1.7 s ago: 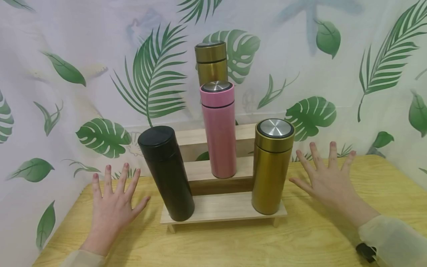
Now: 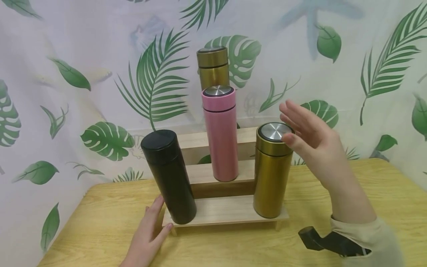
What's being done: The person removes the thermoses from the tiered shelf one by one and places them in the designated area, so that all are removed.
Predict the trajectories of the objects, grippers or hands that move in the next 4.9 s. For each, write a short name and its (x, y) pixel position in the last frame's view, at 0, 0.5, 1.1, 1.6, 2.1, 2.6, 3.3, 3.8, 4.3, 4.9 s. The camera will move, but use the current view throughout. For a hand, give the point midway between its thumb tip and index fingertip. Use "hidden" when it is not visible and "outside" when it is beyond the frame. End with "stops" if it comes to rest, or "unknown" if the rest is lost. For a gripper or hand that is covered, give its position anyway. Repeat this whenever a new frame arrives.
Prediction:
gold thermos: (272, 171) (273, 171) (278, 170) (314, 156) (347, 147) (362, 147) (369, 145) stops
right hand: (284, 121) (271, 135) (278, 132) (314, 118) (346, 114) (364, 117) (377, 116) (354, 100) (256, 101) (227, 106)

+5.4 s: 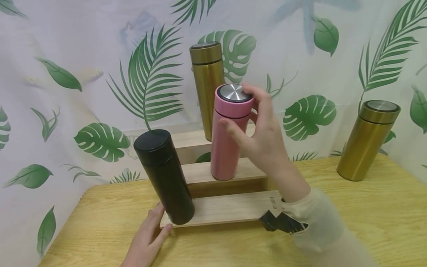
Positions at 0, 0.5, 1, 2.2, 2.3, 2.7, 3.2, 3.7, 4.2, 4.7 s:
pink thermos: (229, 133) (241, 136) (250, 138) (316, 145) stops
right hand: (238, 108) (257, 112) (273, 112) (319, 110) (318, 111) (316, 115) (317, 112) (263, 94) (214, 59) (213, 65)

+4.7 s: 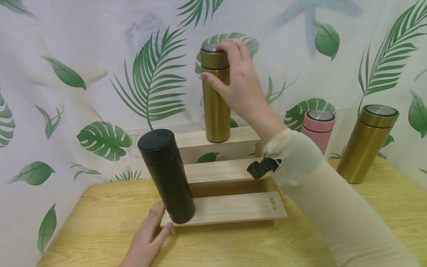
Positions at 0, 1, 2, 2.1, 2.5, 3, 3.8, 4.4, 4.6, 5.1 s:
gold thermos: (217, 94) (259, 129) (362, 170) (368, 171) (375, 170) (377, 172) stops
right hand: (217, 67) (253, 93) (355, 129) (360, 129) (370, 128) (372, 134) (369, 133) (254, 142) (212, 145) (161, 150)

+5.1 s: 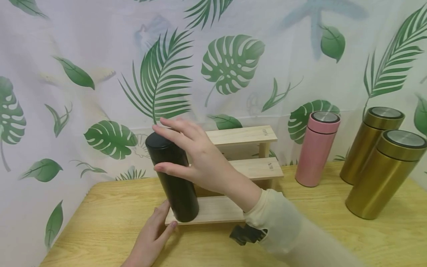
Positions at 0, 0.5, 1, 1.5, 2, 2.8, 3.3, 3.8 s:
black thermos: (174, 176) (177, 177) (189, 177) (218, 175) (278, 170) (330, 172) stops
right hand: (168, 149) (171, 151) (192, 153) (223, 147) (276, 138) (323, 132) (330, 138) (331, 140)

